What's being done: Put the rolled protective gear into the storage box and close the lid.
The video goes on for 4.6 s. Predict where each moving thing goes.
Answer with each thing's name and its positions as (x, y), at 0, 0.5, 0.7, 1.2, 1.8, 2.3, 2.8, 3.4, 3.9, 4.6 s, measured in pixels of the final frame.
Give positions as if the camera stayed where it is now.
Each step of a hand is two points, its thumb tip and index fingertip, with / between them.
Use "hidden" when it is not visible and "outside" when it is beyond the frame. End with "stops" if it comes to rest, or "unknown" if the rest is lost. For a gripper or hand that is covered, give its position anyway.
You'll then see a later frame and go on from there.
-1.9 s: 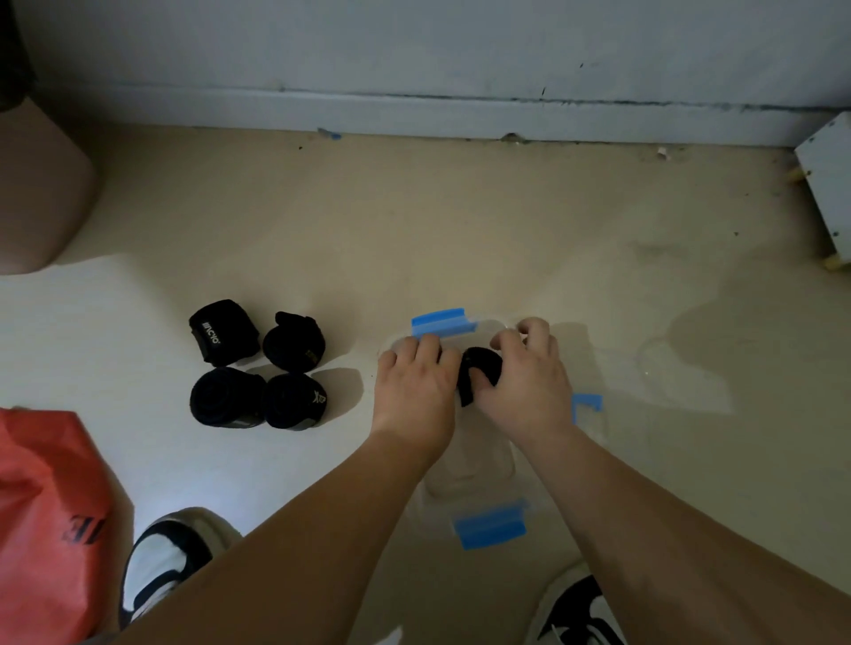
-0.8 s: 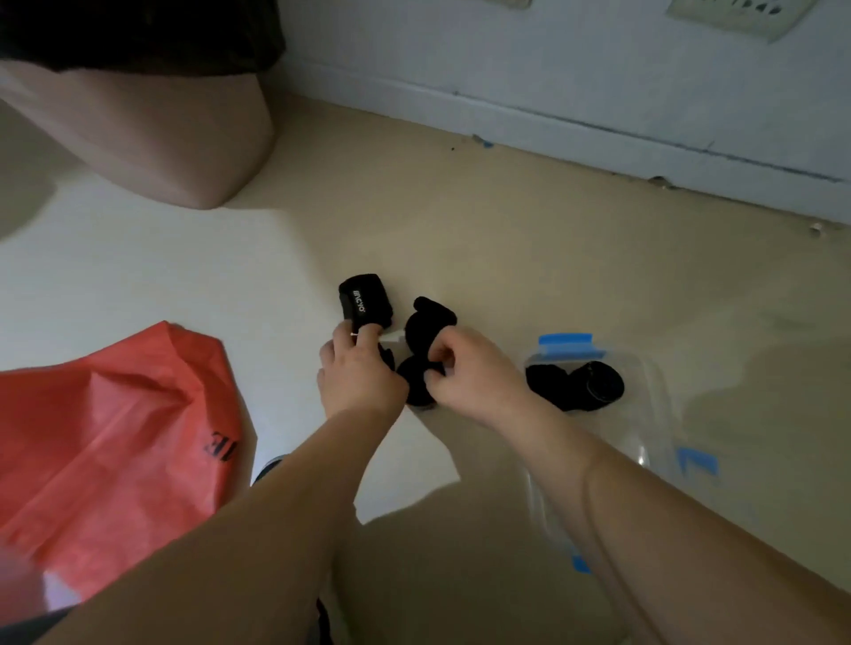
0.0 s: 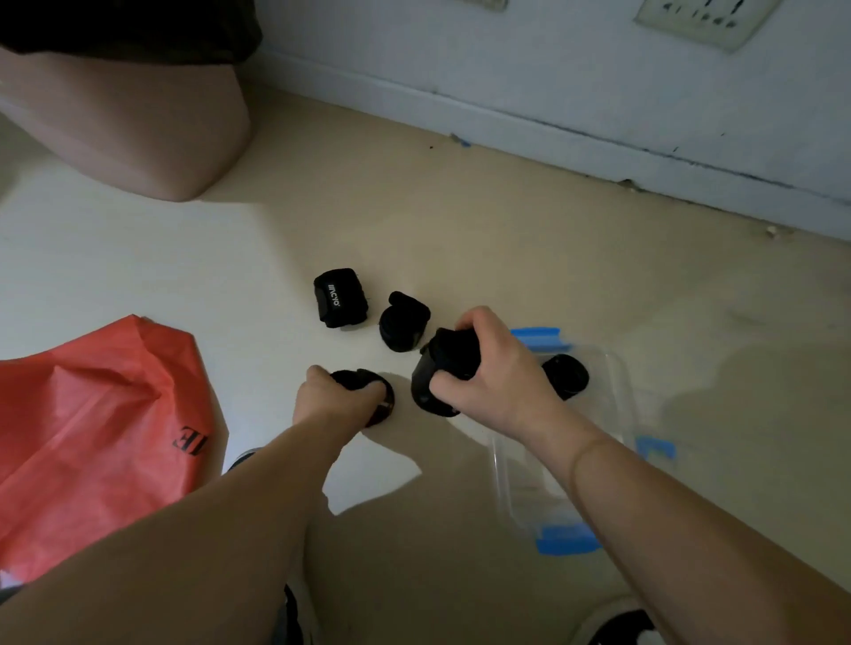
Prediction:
black rolled wrap with yellow label: (362, 396) (547, 413) (557, 454) (539, 489) (522, 421) (508, 413) stops
black rolled wrap with small logo: (444, 371) (568, 428) (574, 430) (568, 445) (560, 419) stops
black rolled wrap with white lettering: (340, 298) (340, 298) (340, 298) (340, 298) (340, 298) (340, 298) (340, 298) (349, 296) (351, 343) (482, 374)
black rolled wrap with protruding tab: (404, 322) (404, 322) (404, 322) (404, 322) (404, 322) (404, 322) (404, 322) (397, 319) (399, 354) (571, 394)
left hand: (379, 386)/(340, 386) (550, 373)/(536, 381) (583, 456)/(553, 419) (572, 494)/(555, 450) (522, 441)/(539, 387) (482, 442)/(474, 409) (478, 409)/(461, 393) (341, 290)/(339, 267) (362, 339)/(346, 316) (513, 364)/(488, 346)
right hand: (436, 374)/(458, 341) (561, 445)/(562, 415) (577, 446)/(568, 414) (560, 463)/(560, 415) (564, 450)/(569, 435) (503, 458)/(510, 478) (493, 402)/(507, 426) (383, 335)/(399, 298) (388, 367)/(398, 343) (560, 441)/(565, 410)

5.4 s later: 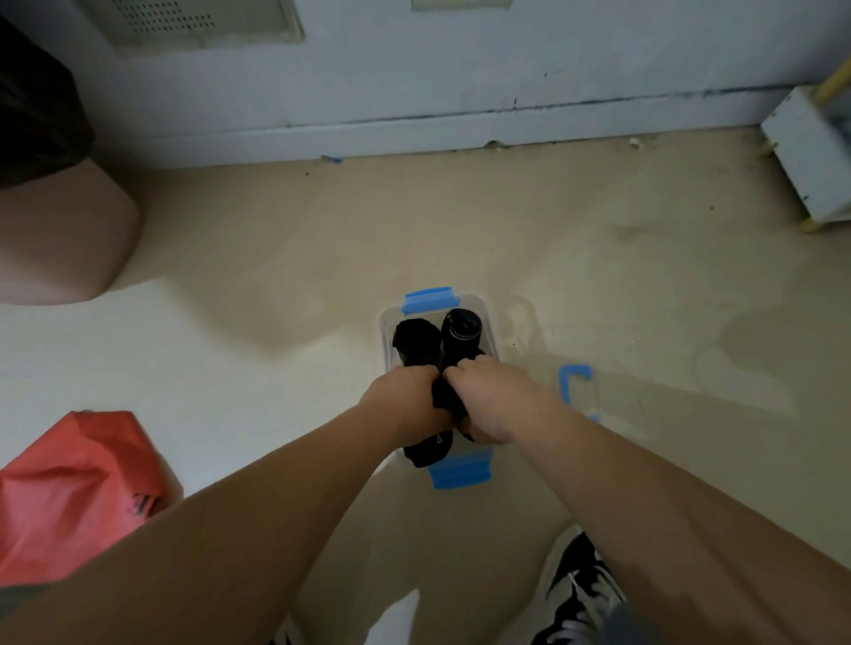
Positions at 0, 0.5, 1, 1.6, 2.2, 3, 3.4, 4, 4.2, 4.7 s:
black rolled wrap with white lettering: (428, 439) (431, 424) (430, 425) (434, 423) (426, 433) (426, 433) (426, 433) hidden hidden hidden
black rolled wrap with protruding tab: (456, 403) (473, 422) (480, 419) (480, 419) (480, 419) (480, 419) (480, 419) hidden hidden hidden
clear storage box with blue latches: (443, 386) (443, 386) (443, 386) (443, 386) (443, 386) (443, 386) (447, 401) (429, 408) (432, 406) (433, 393)
clear lid with blue handle: (588, 392) (588, 392) (591, 396) (592, 389) (484, 222) (451, 369) (452, 384) (436, 399) (439, 399) (439, 386)
left hand: (452, 408)/(438, 397) (442, 435)/(448, 413) (443, 422)/(449, 415) (452, 426)/(468, 422) (425, 318)/(418, 307) (398, 429)/(383, 383) (405, 444)/(369, 398) (397, 450)/(369, 457) (397, 451)/(362, 454) (374, 427)/(361, 427)
right hand: (459, 412)/(450, 385) (470, 404)/(467, 402) (568, 400)/(574, 410) (544, 419)/(542, 423) (492, 242)/(523, 252) (500, 387)/(502, 357) (496, 399)/(503, 389) (473, 317)/(471, 332) (487, 328)/(508, 308) (487, 347)/(515, 318)

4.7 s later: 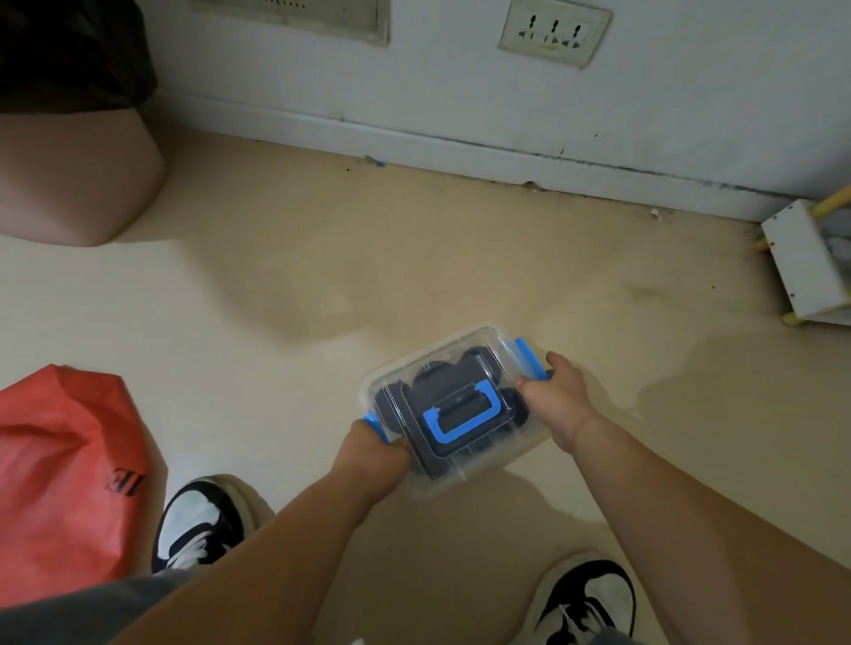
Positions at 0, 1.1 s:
clear storage box with blue latches: (456, 412) (550, 350)
clear lid with blue handle: (455, 406) (554, 342)
left hand: (401, 438)/(386, 434) (502, 344)/(466, 318)
right hand: (518, 377)/(543, 353) (569, 378)/(546, 387)

